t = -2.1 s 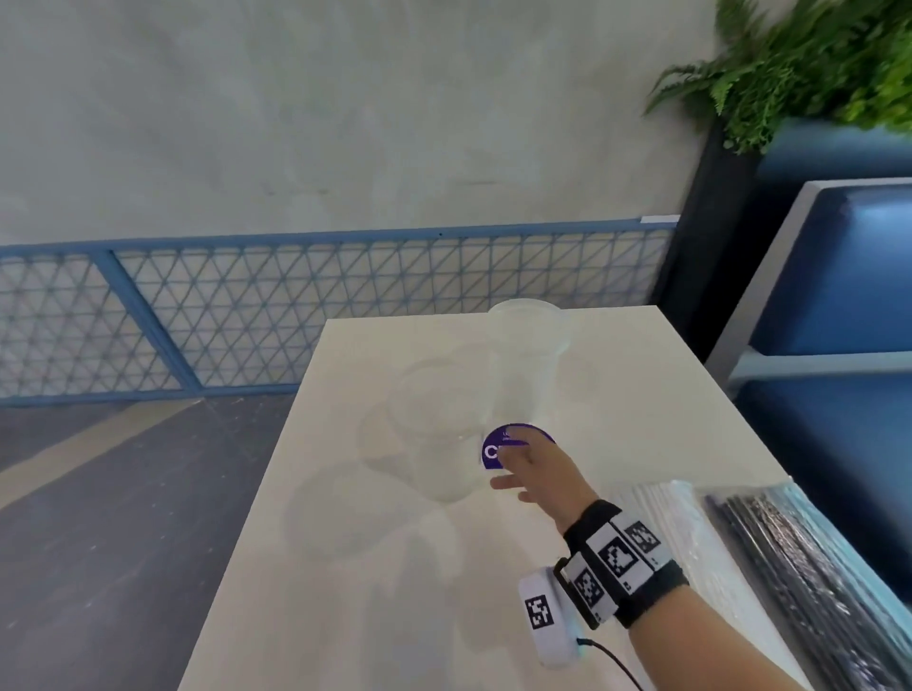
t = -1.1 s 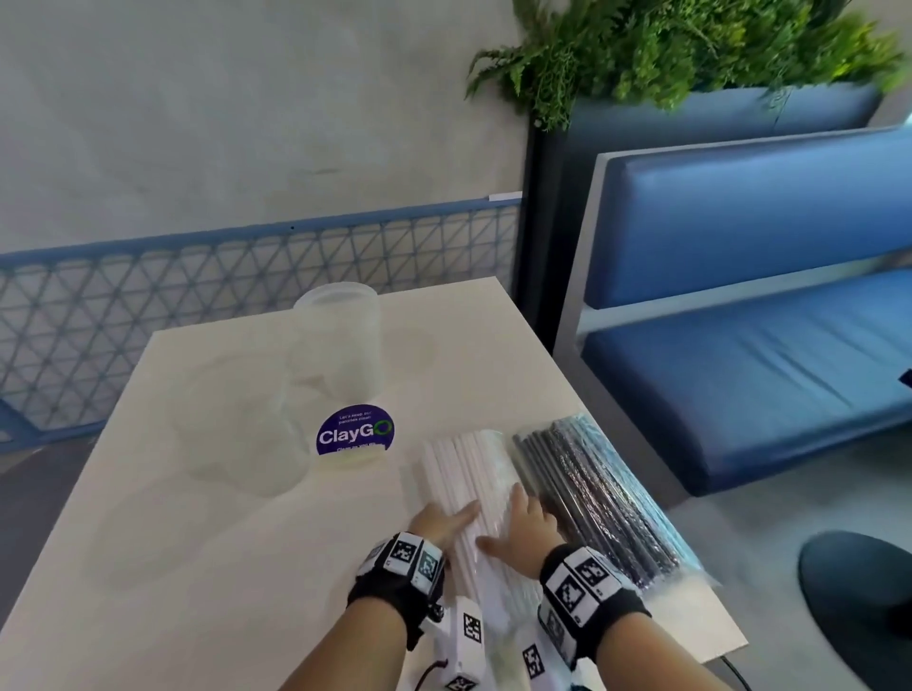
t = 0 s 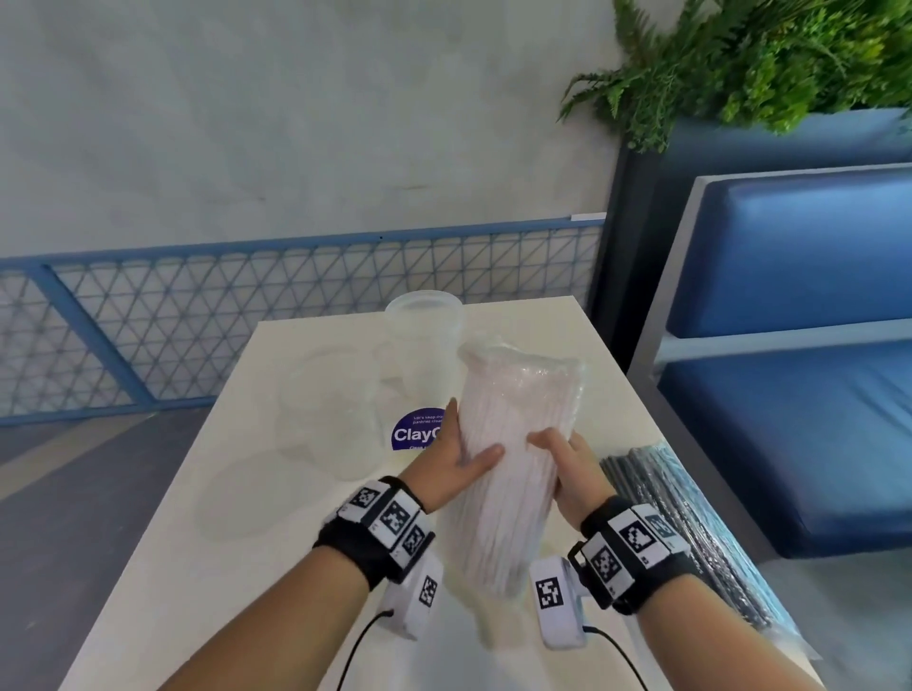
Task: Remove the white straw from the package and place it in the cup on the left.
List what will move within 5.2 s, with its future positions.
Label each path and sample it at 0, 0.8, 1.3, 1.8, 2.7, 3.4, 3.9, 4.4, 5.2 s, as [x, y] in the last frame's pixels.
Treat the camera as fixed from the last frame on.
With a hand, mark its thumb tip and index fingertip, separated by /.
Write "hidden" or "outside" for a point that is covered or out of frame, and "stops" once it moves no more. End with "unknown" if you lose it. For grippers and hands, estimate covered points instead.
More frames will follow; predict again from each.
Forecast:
clear package of white straws: [509, 467] [398, 487] [329, 485] [275, 483] [169, 457] [179, 485] [180, 485] [173, 483] [195, 474]
left hand: [505, 447]/[465, 396] [425, 484]/[397, 442] [386, 488]/[354, 441] [353, 505]/[328, 452] [268, 486]/[234, 443] [265, 509]/[231, 462] [264, 510]/[232, 464] [258, 508]/[239, 469] [274, 496]/[248, 463]
right hand: [527, 437]/[518, 430] [438, 417]/[464, 397] [401, 392]/[399, 394] [383, 340]/[377, 326] [253, 415]/[234, 393] [258, 464]/[234, 418] [248, 466]/[229, 418] [245, 431]/[216, 427] [220, 410]/[245, 371]

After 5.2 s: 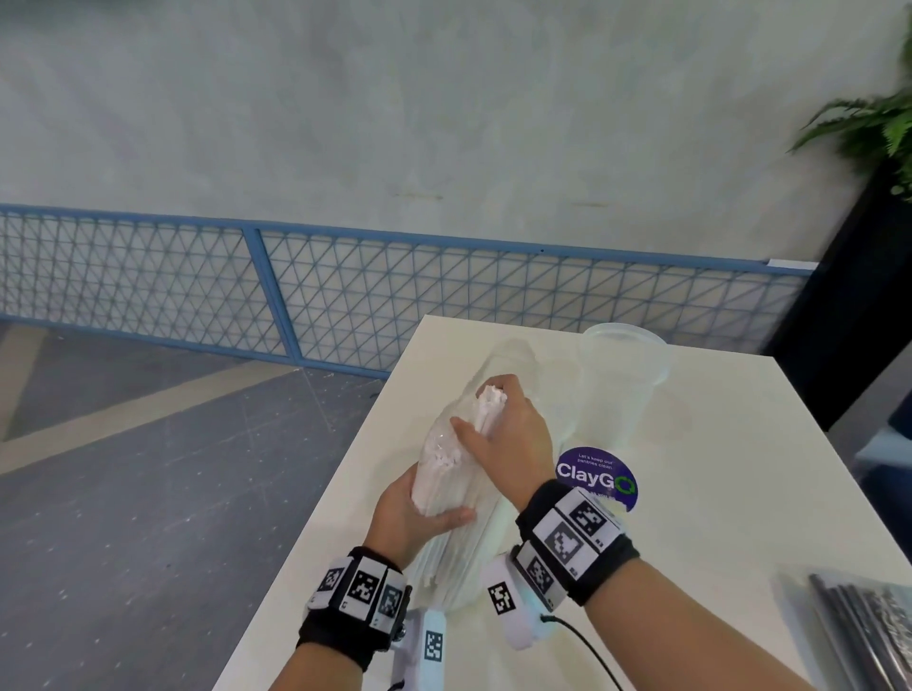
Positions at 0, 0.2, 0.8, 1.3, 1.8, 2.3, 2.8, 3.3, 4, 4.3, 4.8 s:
clear package of white straws: [456, 492] [456, 491] [467, 485] [468, 483] [470, 482] [458, 476] [457, 481] [445, 467] [420, 457] [419, 444] [434, 431]
bunch of white straws: [484, 420] [492, 420] [508, 390] [527, 377] [533, 362] [547, 340] [544, 341] [565, 310] [614, 295] [644, 291] [657, 260]
left hand: [474, 515]/[453, 473] [478, 514]/[454, 468] [476, 507]/[455, 473] [479, 508]/[461, 472] [474, 501]/[455, 470] [461, 491]/[440, 471] [467, 488]/[449, 472] [459, 481]/[434, 465] [425, 467]/[407, 451] [424, 451]/[406, 439] [439, 440]/[420, 430]
right hand: [451, 419]/[477, 384] [469, 397]/[487, 385] [488, 365]/[534, 330] [509, 347]/[522, 341] [495, 365]/[509, 350] [528, 315]/[534, 314] [491, 361]/[497, 349] [516, 317]/[517, 318] [581, 283]/[571, 290] [614, 279]/[608, 292] [596, 271]/[617, 269]

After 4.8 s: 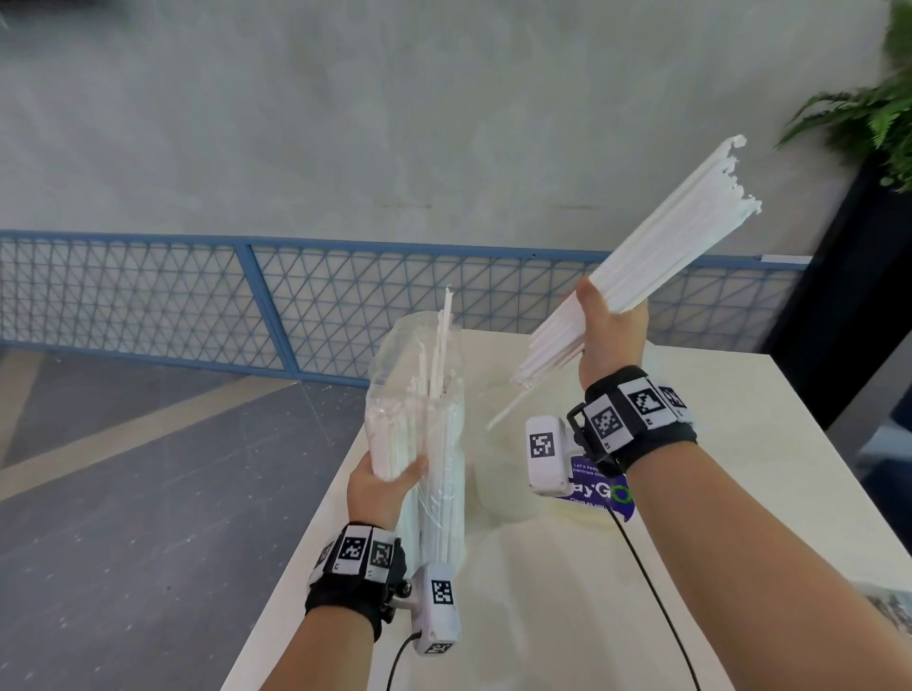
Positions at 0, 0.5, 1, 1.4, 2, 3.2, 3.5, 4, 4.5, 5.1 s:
clear package of white straws: [420, 449] [420, 449] [426, 471] [428, 503] [430, 500] stops
bunch of white straws: [637, 268] [533, 384] [542, 432] stops
left hand: [426, 459]/[406, 449] [427, 459]/[408, 446] [435, 492]/[415, 472] [443, 538]/[422, 472] [442, 528]/[425, 477] [453, 521]/[427, 470] [449, 518]/[426, 465] [461, 533]/[429, 460] [461, 522]/[429, 465] [456, 516]/[427, 464]
right hand: [577, 281]/[598, 278] [516, 360]/[535, 349] [456, 396]/[492, 352] [443, 478]/[484, 408] [486, 497]/[456, 446] [466, 480]/[471, 436] [450, 476]/[457, 433] [439, 498]/[461, 471] [455, 439]/[480, 436] [439, 469]/[453, 432]

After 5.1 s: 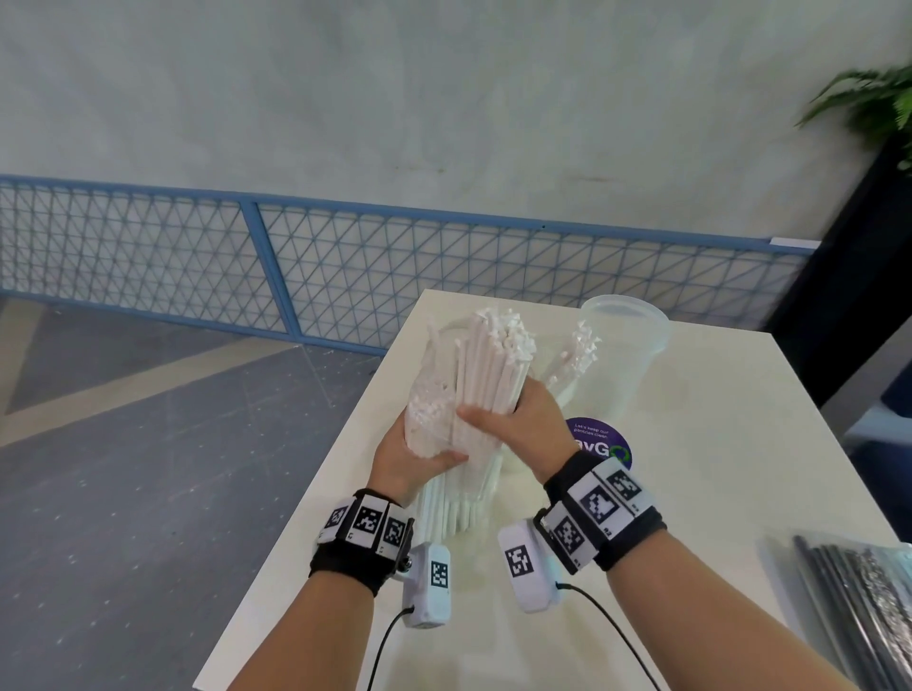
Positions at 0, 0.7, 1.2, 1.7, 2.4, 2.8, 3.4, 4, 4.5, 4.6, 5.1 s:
clear package of white straws: [449, 442] [444, 438] [449, 439] [425, 423] [427, 423] [443, 425] [442, 423] [455, 423] [464, 444] [466, 444] [469, 459]
bunch of white straws: [492, 382] [543, 334] [536, 337] [605, 290] [554, 334] [557, 347] [545, 314] [541, 332] stops
left hand: [467, 456]/[441, 408] [465, 453]/[435, 415] [466, 451]/[438, 411] [433, 426]/[408, 399] [434, 432]/[412, 400] [449, 430]/[429, 396] [448, 433]/[428, 399] [461, 440]/[441, 406] [471, 458]/[454, 412] [473, 461]/[456, 414] [482, 463]/[464, 418]
right hand: [457, 406]/[470, 375] [519, 309]/[515, 323] [495, 344]/[502, 335] [571, 274]/[571, 284] [526, 324]/[554, 308] [496, 364]/[556, 325] [529, 329]/[531, 319] [510, 341]/[503, 333] [477, 409]/[473, 381] [472, 428]/[468, 393] [473, 422]/[482, 398]

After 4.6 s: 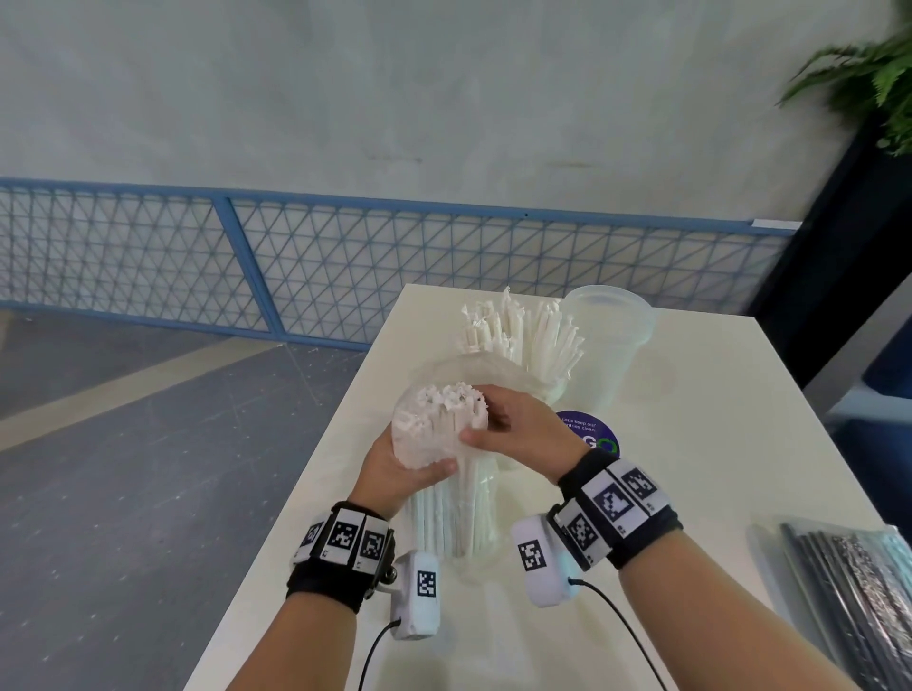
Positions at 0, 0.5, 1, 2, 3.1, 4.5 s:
clear package of white straws: [447, 449] [451, 463] [446, 450] [455, 449] [449, 471] [454, 461]
bunch of white straws: hidden [485, 417] [506, 386] [509, 364] [540, 337] [559, 325]
left hand: [456, 466]/[437, 417] [465, 467]/[446, 422] [459, 467]/[447, 435] [484, 466]/[442, 384] [483, 438]/[451, 405] [460, 417]/[452, 410]
right hand: [452, 434]/[448, 397] [454, 426]/[463, 400] [485, 332]/[513, 331] [480, 330]/[493, 324] [503, 341]/[517, 334] [531, 305]/[537, 303]

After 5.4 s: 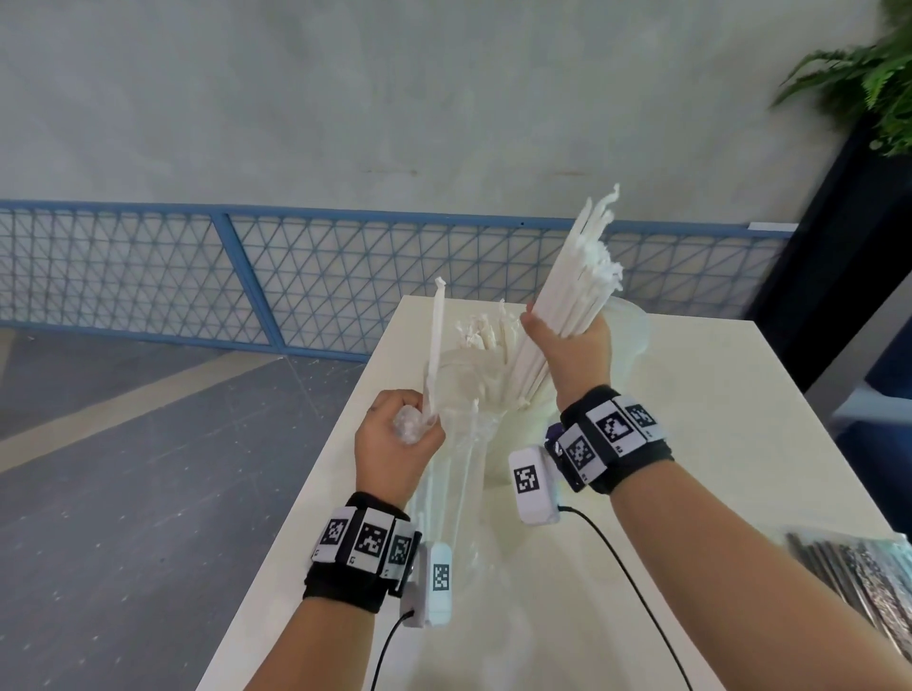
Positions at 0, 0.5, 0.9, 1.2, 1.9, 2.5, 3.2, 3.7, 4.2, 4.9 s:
clear package of white straws: [453, 470] [454, 458] [454, 452] [448, 451] [446, 452] [434, 471] [430, 459] [418, 462] [424, 459] [427, 470]
bunch of white straws: [563, 311] [526, 344] [534, 352] [512, 344] hidden hidden hidden hidden hidden hidden
left hand: [439, 422]/[429, 411] [442, 418]/[431, 408] [438, 419]/[427, 410] [432, 415]/[419, 410] [429, 416]/[416, 408] [452, 463]/[408, 410] [444, 452]/[411, 413] [423, 444]/[397, 409] [423, 459]/[403, 414] [432, 480]/[423, 435]
right hand: [524, 312]/[547, 299] [495, 352]/[528, 336] [499, 377]/[566, 308] [481, 363]/[533, 304] [501, 314]/[521, 292] [471, 404]/[459, 389] [465, 401]/[445, 383] [438, 440]/[430, 404] [442, 420]/[431, 395] [408, 480]/[396, 420]

